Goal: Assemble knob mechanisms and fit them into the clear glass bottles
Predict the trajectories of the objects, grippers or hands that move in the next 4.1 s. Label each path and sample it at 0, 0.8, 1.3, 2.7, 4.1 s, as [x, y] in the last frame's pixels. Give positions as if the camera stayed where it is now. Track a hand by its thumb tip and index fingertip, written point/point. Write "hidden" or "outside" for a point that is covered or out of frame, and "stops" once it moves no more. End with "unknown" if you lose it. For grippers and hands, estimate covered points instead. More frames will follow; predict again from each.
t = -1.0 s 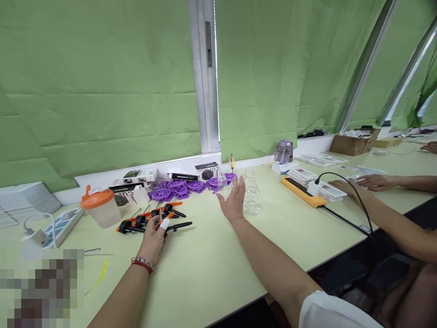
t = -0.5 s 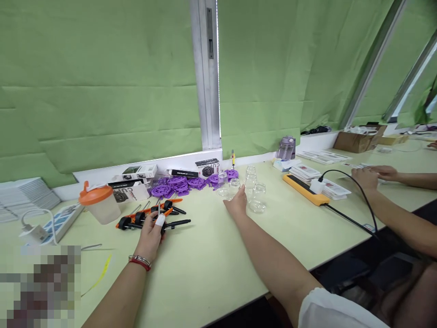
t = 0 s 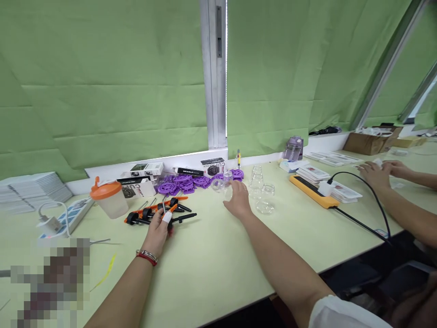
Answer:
clear glass bottle: [222, 187] [203, 215] stops
black and orange knob mechanism: [175, 219] [181, 218] stops
left hand: [172, 212]/[170, 208] [178, 212]/[175, 205] [180, 217]/[177, 205] [183, 223]/[182, 212] [180, 221]/[178, 211]
right hand: [227, 201]/[227, 184] [216, 222]/[203, 203] [209, 228]/[203, 205] [208, 207]/[206, 204] [208, 209]/[205, 205]

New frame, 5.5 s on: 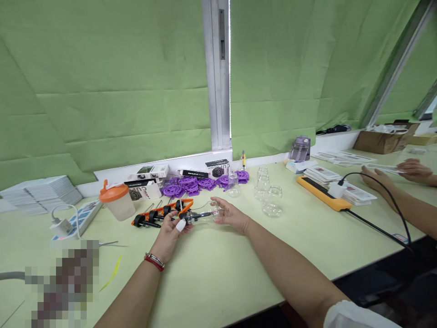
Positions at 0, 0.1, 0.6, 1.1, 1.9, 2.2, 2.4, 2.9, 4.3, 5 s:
left hand: [186, 219]/[180, 211] [186, 219]/[185, 215] [187, 221]/[186, 223] [190, 226]/[187, 212] stops
right hand: [216, 221]/[212, 199] [217, 223]/[212, 199] [213, 213]/[210, 206] [218, 203]/[213, 211] [215, 208]/[214, 215] [216, 216]/[212, 202] [216, 220]/[211, 202] [219, 201]/[212, 212] [216, 214]/[211, 201] [217, 205]/[212, 203]

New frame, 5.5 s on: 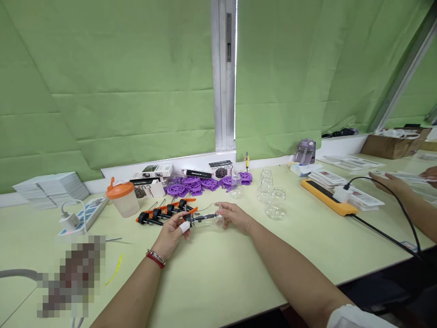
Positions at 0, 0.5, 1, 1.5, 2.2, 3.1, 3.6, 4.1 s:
clear glass bottle: [209, 217] [209, 218] [207, 216] [207, 217] [207, 218] [213, 193] stops
black and orange knob mechanism: [192, 220] [192, 220] [190, 218] [190, 219] [191, 217] [213, 181] stops
black and orange knob mechanism: [183, 204] [183, 204] [183, 204] [183, 204] [183, 204] [183, 204] [182, 205] [176, 209]
left hand: [190, 223]/[190, 214] [190, 222]/[190, 214] [189, 221]/[189, 213] [190, 222]/[189, 214] [190, 222]/[188, 211] [183, 217]/[176, 205] [180, 216]/[173, 206] [170, 209]/[172, 211]
right hand: [218, 210]/[214, 205] [219, 202]/[215, 214] [217, 215]/[213, 199] [216, 208]/[213, 207] [211, 231]/[205, 206] [207, 199]/[217, 186] [193, 213]/[196, 209] [195, 214]/[194, 214]

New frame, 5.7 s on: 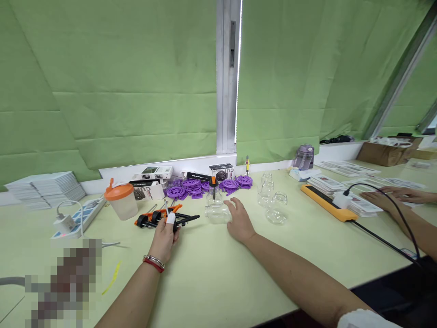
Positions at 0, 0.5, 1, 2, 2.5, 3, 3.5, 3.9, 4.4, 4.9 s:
clear glass bottle: [218, 213] [207, 225] stops
black and orange knob mechanism: [178, 222] [190, 226] [194, 229] [192, 229] stops
left hand: [175, 213]/[175, 222] [187, 218]/[191, 223] [189, 219]/[193, 225] [186, 218]/[191, 224] stops
right hand: [233, 222]/[224, 203] [219, 235]/[210, 213] [225, 233]/[211, 213] [224, 228]/[218, 208] [222, 216]/[216, 216] [222, 215]/[213, 217] [222, 215]/[216, 224] [221, 219]/[214, 216] [221, 223]/[216, 210] [222, 226]/[217, 209]

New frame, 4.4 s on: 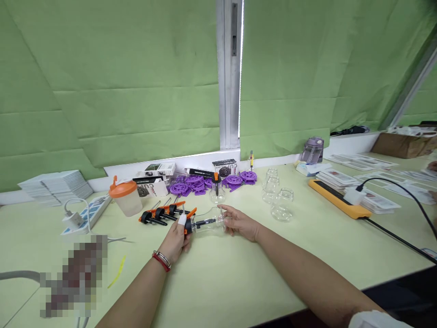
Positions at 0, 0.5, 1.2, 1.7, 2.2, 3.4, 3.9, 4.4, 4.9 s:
right hand: [224, 221]/[219, 206] [224, 223]/[220, 206] [224, 223]/[218, 208] [223, 211]/[220, 222] [223, 213]/[219, 221] [222, 223]/[218, 204] [222, 220]/[217, 210] [221, 217]/[216, 213] [215, 236]/[210, 209]

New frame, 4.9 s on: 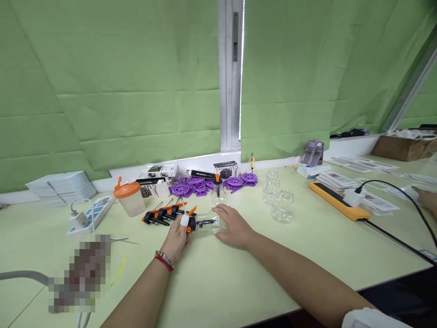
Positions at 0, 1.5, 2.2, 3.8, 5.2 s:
clear glass bottle: [210, 222] [199, 196] stops
clear glass bottle: [283, 208] [283, 208] [283, 208] [211, 225] [217, 228]
black and orange knob mechanism: [194, 224] [197, 184] stops
black and orange knob mechanism: [175, 210] [175, 212] [183, 223] [194, 227] [199, 230]
right hand: [216, 236]/[212, 210] [190, 214]/[190, 216] [246, 213]/[261, 192] [227, 234]/[218, 212] [227, 241]/[224, 215]

